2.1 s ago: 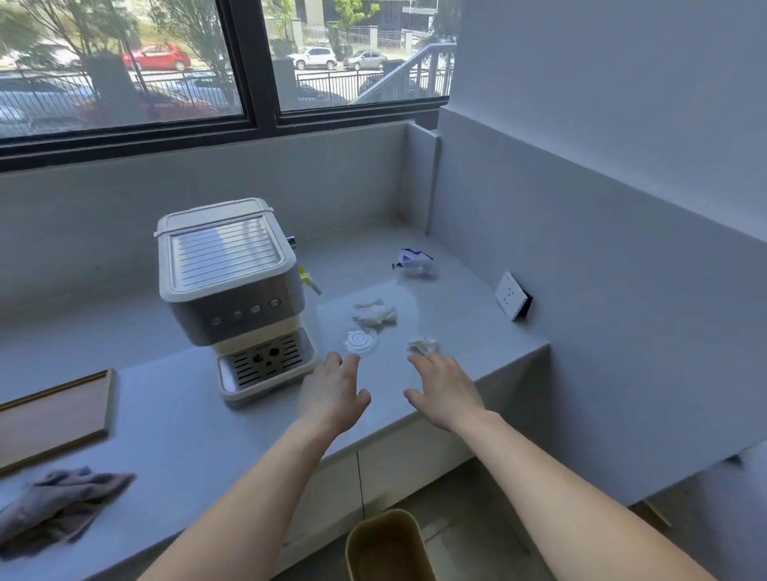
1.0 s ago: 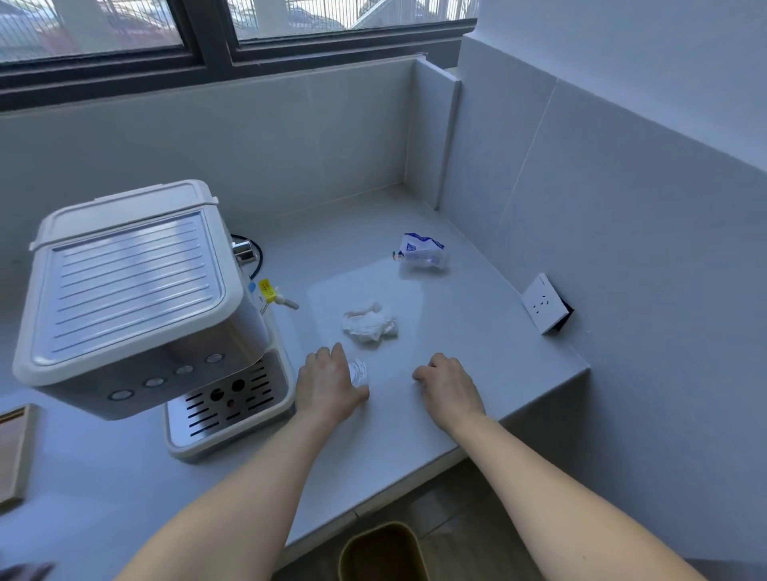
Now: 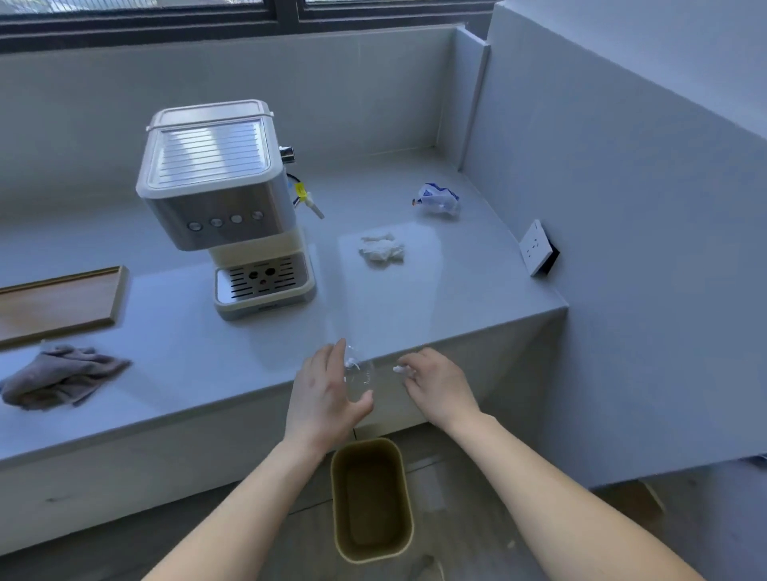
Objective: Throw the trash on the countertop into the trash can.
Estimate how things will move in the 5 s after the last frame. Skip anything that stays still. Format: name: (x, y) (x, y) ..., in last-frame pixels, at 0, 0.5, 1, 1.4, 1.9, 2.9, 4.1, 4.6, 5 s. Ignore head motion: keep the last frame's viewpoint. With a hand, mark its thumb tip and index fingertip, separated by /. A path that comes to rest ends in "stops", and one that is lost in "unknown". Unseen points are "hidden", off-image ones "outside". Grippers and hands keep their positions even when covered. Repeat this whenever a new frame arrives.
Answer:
clear plastic lid: (356, 371) (342, 489) (359, 496) (366, 489) (375, 481) stops
small crumpled tissue: (401, 370) (388, 473) (391, 502) (374, 529) stops
left hand: (369, 392)/(343, 342) (349, 503)/(334, 454) (356, 506)/(355, 461) (355, 499)/(355, 459) (356, 495)/(353, 457) (370, 375)/(365, 336) (398, 251)/(395, 235) (380, 248)/(384, 247) (380, 248)/(381, 250)
right hand: (407, 372)/(401, 360) (377, 470)/(375, 455) (378, 493)/(378, 478) (384, 491)/(383, 477) (379, 483)/(379, 467) (422, 361)/(417, 340) (438, 211)/(435, 196) (447, 208)/(441, 195) (452, 208)/(449, 208)

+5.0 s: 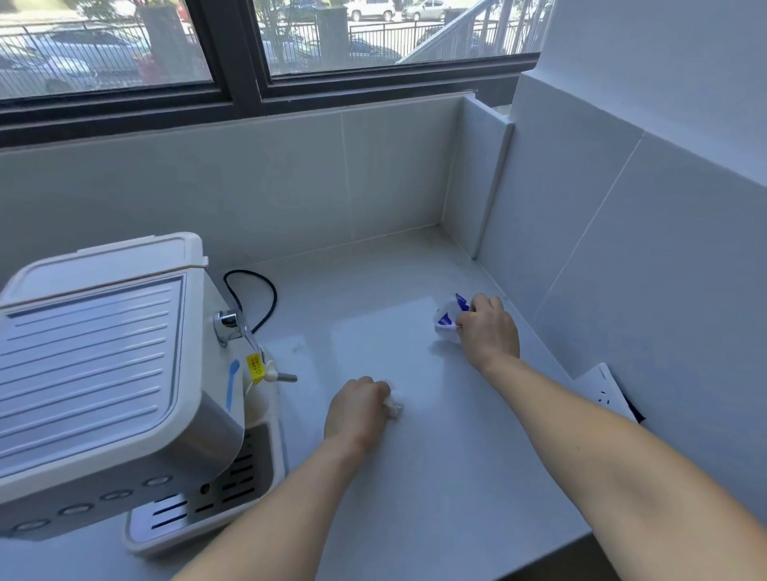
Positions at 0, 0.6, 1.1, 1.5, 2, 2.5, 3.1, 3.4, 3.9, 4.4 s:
large crumpled white tissue: (391, 401) (397, 402) (392, 467) (381, 579) outside outside outside outside outside outside
white and blue pouch: (452, 319) (443, 350) (454, 431) (458, 554) outside outside outside outside outside outside
left hand: (379, 403)/(381, 401) (373, 410)/(382, 407) (363, 503)/(380, 494) outside outside outside outside outside outside outside
right hand: (474, 331)/(471, 332) (463, 361)/(461, 372) (479, 470)/(475, 475) outside outside outside outside outside outside outside

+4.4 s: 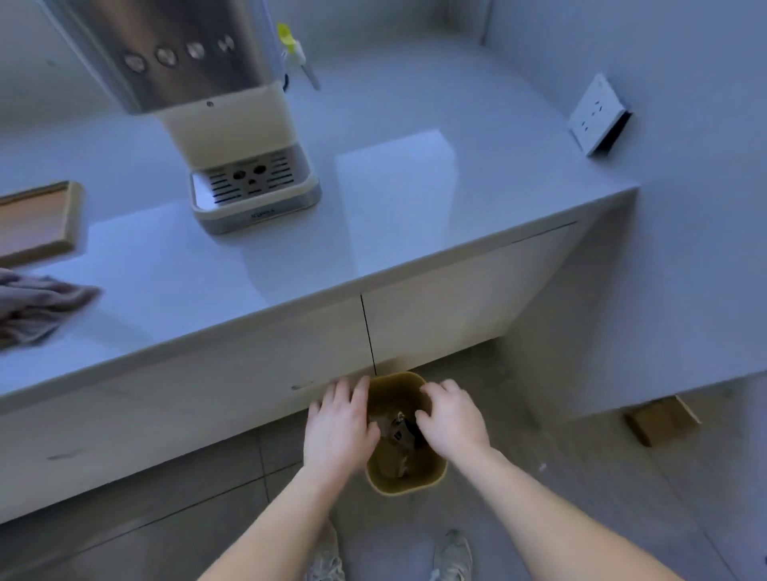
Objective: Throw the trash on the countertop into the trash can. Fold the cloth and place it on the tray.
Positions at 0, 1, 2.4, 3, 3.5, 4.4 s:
gray cloth: (36, 307) (36, 307) (36, 307) (24, 316) (15, 304) outside
left hand: (379, 411)/(366, 372) (178, 344)/(107, 268) outside outside outside outside
right hand: (415, 406)/(419, 386) (280, 306)/(282, 258) (2, 307)/outside (25, 331)/outside (11, 301)/(1, 286) outside

